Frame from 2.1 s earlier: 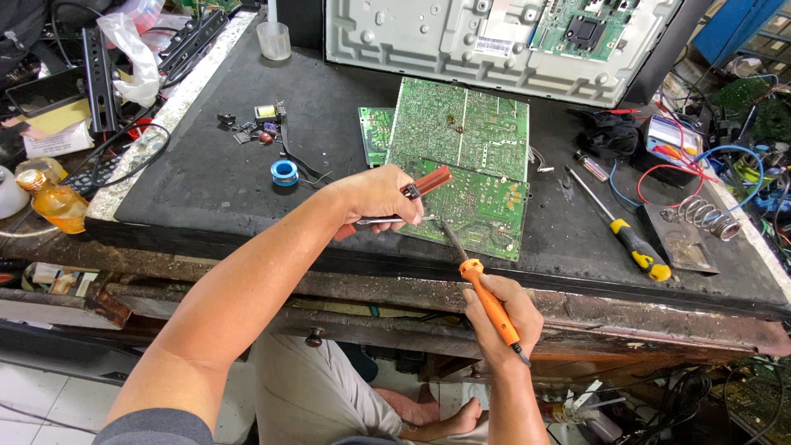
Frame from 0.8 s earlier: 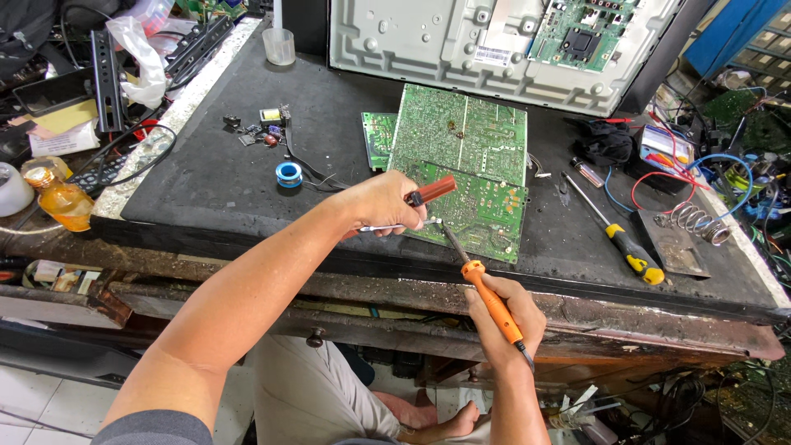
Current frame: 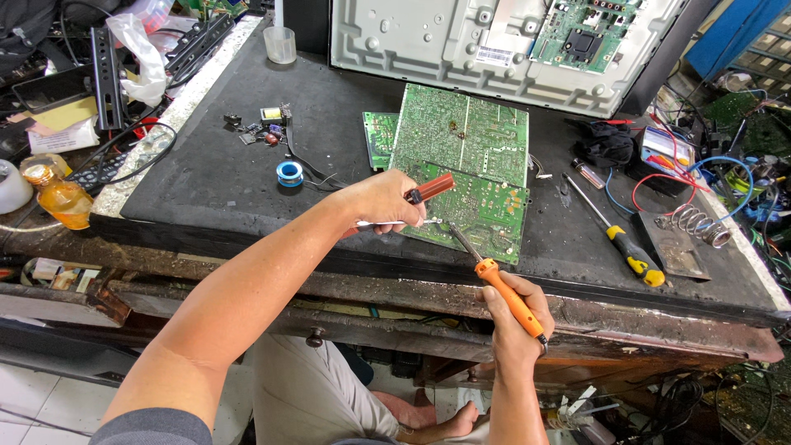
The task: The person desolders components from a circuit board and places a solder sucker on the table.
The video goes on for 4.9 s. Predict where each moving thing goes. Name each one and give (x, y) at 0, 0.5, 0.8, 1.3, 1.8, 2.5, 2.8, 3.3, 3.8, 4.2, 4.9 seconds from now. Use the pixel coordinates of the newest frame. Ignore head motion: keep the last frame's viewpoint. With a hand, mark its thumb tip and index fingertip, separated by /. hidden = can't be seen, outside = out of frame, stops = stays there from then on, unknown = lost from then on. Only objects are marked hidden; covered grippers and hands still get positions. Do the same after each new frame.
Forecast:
orange soldering iron: (493, 278) (495, 275) (499, 274) (496, 275) (497, 276) (492, 278) (494, 276) (495, 277) (513, 284) (530, 288) (509, 280)
red solder sucker: (402, 201) (402, 202) (383, 164) (362, 93) (353, 113) (394, 155) (420, 166) (441, 166) (478, 204) (418, 208) (383, 240)
metal tweezers: (394, 222) (395, 225) (365, 200) (375, 98) (363, 111) (337, 138) stops
left hand: (420, 224)/(417, 221) (416, 225)/(418, 221) (395, 187)/(394, 185) (357, 106)/(359, 101) (342, 126)/(345, 115) (412, 156)/(415, 152) (438, 169)/(438, 151) (458, 174)/(460, 154) (488, 211)/(500, 188) (442, 217)/(445, 220) (406, 234)/(393, 209)
right hand: (488, 289)/(503, 276) (494, 285)/(509, 272) (493, 283)/(509, 267) (490, 287)/(502, 272) (493, 287)/(503, 272) (488, 290)/(501, 276) (490, 288)/(502, 275) (487, 287)/(503, 273) (509, 295)/(526, 282) (528, 299)/(540, 288) (507, 287)/(520, 278)

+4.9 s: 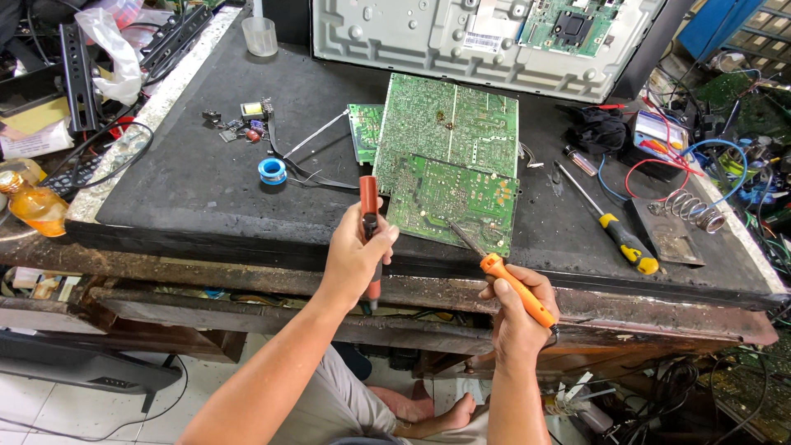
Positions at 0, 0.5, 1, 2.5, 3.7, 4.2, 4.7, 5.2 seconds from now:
orange soldering iron: (502, 273) (502, 273) (497, 272) (521, 235) (554, 269) (514, 279) (503, 282) (498, 279)
red solder sucker: (371, 237) (372, 239) (374, 238) (418, 164) (399, 210) (374, 241) (366, 237) (366, 238)
left hand: (394, 231)/(381, 205) (394, 230)/(385, 210) (394, 232)/(387, 214) (437, 170)/(438, 149) (432, 232)/(429, 252) (375, 219)/(393, 222) (388, 227)/(386, 210) (388, 228)/(385, 215)
right hand: (499, 281)/(513, 271) (500, 282)/(514, 271) (494, 282)/(509, 269) (525, 250)/(527, 229) (565, 287)/(566, 266) (515, 290)/(523, 278) (504, 291)/(511, 280) (498, 286)/(507, 275)

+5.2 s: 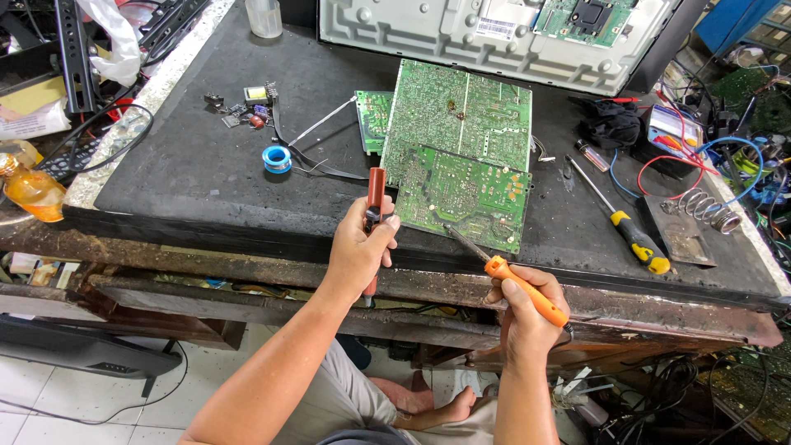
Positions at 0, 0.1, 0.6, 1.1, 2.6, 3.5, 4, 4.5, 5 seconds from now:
orange soldering iron: (507, 274) (505, 275) (497, 286) (494, 287) (489, 291) (494, 288) (565, 297) (551, 246) (537, 248)
red solder sucker: (373, 230) (374, 230) (377, 228) (378, 227) (388, 199) (463, 185) (356, 124) (348, 157) (340, 179)
left hand: (396, 220)/(393, 207) (396, 220)/(394, 207) (397, 221)/(396, 212) (398, 221)/(398, 213) (411, 209)/(416, 196) (474, 203)/(478, 201) (370, 150)/(360, 120) (378, 193)/(373, 193) (409, 213)/(401, 187)
right hand: (507, 282)/(516, 271) (506, 284)/(515, 273) (494, 291)/(508, 280) (490, 291)/(504, 280) (476, 295)/(495, 281) (482, 297)/(498, 285) (552, 309)/(577, 291) (512, 257)/(538, 237) (510, 259)/(524, 246)

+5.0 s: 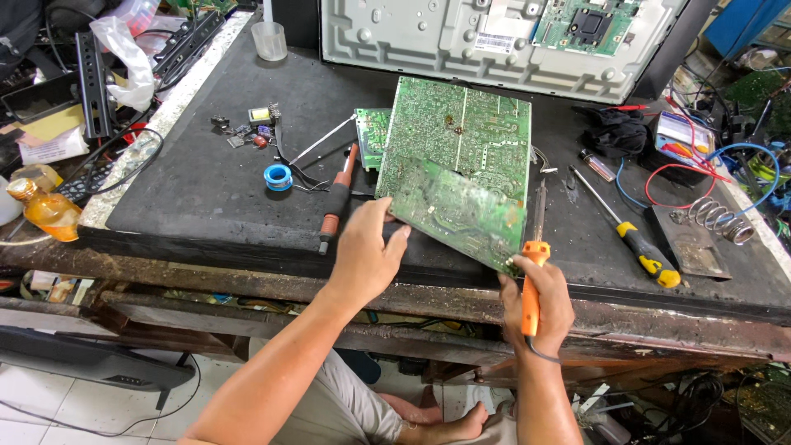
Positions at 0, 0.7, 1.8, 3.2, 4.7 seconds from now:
orange soldering iron: (534, 262) (492, 288) (494, 272) (492, 270) (488, 267)
left hand: (403, 229)/(394, 204) (427, 187)/(436, 177) (437, 195)/(445, 193) (439, 192)/(456, 191) (421, 188)/(431, 195)
right hand: (506, 274)/(520, 260) (480, 312)/(488, 285) (496, 286)/(508, 273) (493, 283)/(504, 271) (491, 280)/(504, 266)

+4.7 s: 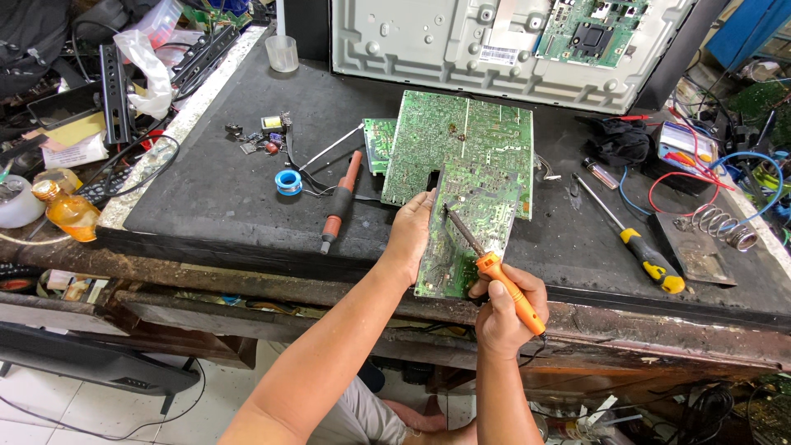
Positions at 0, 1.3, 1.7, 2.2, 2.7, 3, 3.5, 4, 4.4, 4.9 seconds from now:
left hand: (428, 193)/(438, 200) (435, 192)/(441, 202) (434, 191)/(440, 203) (439, 213)/(447, 201) (454, 215)/(457, 199) (444, 210)/(454, 195) (437, 191)/(444, 204) (434, 188)/(434, 205) stops

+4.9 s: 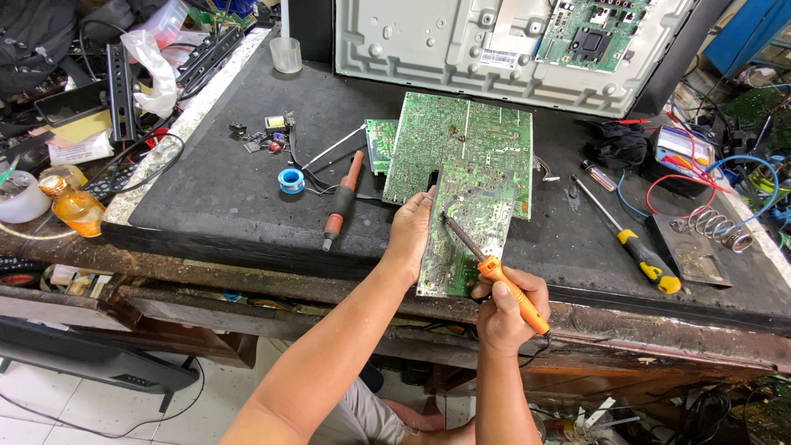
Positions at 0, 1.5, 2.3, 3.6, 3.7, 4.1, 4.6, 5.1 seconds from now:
left hand: (433, 185)/(438, 202) (432, 200)/(436, 208) (436, 201)/(440, 207) (442, 190)/(449, 202) (438, 188)/(452, 201) (439, 200)/(437, 211) (438, 192)/(439, 209) (437, 191)/(439, 209)

